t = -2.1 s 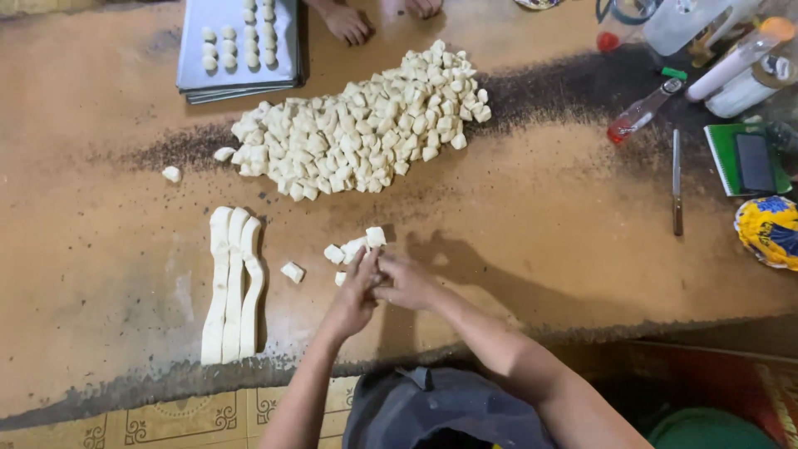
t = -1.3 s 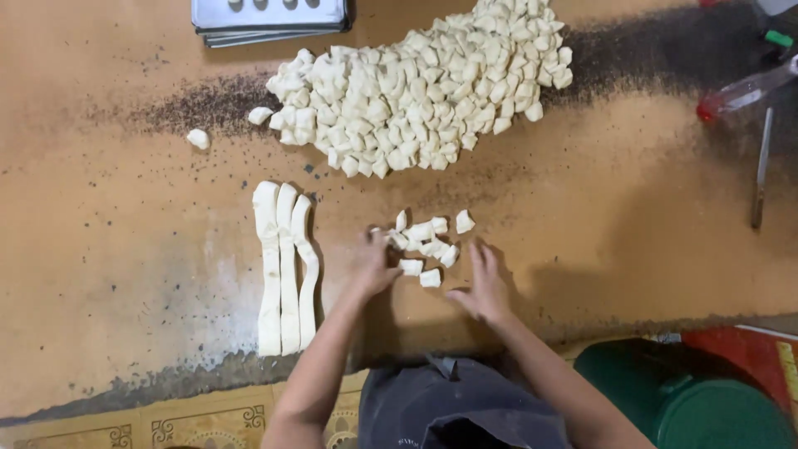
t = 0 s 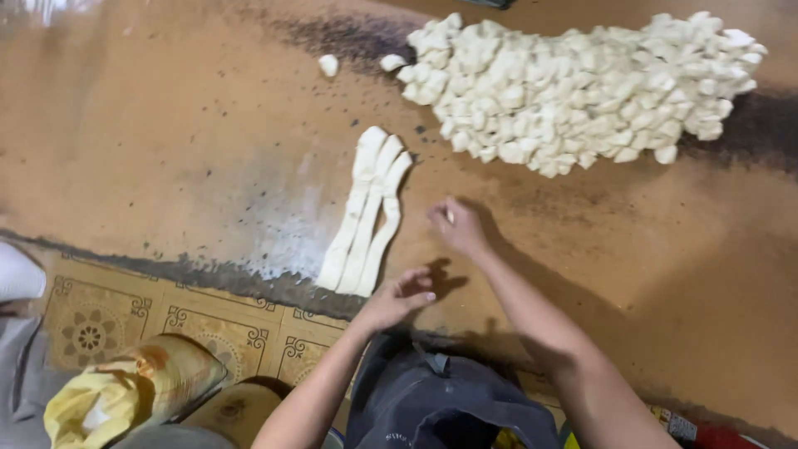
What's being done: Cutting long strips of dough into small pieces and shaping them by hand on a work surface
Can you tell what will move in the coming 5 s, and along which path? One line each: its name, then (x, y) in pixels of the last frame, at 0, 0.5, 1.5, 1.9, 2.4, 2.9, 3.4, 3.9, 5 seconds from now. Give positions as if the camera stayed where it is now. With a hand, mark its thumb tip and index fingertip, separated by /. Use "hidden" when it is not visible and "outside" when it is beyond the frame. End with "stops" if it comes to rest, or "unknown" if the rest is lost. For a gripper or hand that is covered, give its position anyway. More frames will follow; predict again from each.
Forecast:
long dough strip: (388, 226) (424, 247) (497, 330) (472, 309) (477, 298) (481, 303) (479, 298) (468, 287) (499, 263)
left hand: (434, 299)/(428, 269) (394, 275)/(385, 232) (561, 332)/(569, 308) (567, 299)/(569, 280) (521, 297)/(558, 260) (560, 321)/(554, 319) (548, 323)/(564, 328) (533, 290)/(532, 294) (493, 261)/(505, 250)
right hand: (432, 215)/(434, 210) (428, 275)/(443, 257) (575, 318)/(569, 323) (564, 303)/(566, 283) (538, 292)/(555, 272) (539, 285)/(555, 261) (554, 272)/(570, 268) (542, 262)/(554, 268) (511, 270)/(508, 260)

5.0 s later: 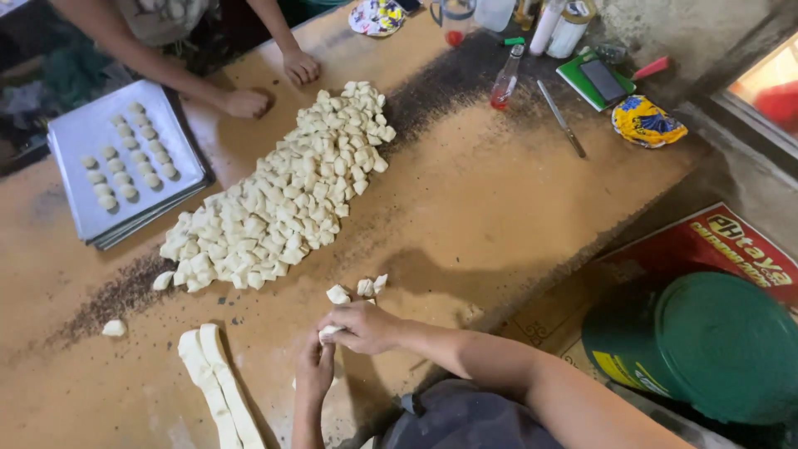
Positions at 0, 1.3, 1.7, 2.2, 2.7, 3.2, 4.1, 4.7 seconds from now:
long dough strip: (328, 334) (328, 335) (322, 337) (349, 348) (365, 335) hidden hidden hidden
handful of cut dough pieces: (359, 289) (359, 289) (359, 289) (359, 289) (359, 289) (359, 289) (339, 303) (349, 307)
left hand: (330, 335)/(332, 318) (336, 334)/(328, 311) (337, 366)/(310, 322) (360, 350)/(363, 337) (367, 336)/(370, 345) (368, 332)/(373, 328) (357, 342)/(335, 306) (352, 330)/(343, 330)
right hand: (328, 334)/(320, 330) (325, 340)/(321, 341) (336, 336)/(327, 304) (352, 322)/(348, 299) (343, 311)/(358, 301) (346, 323)/(351, 315) (356, 326)/(337, 290) (384, 317)/(365, 282)

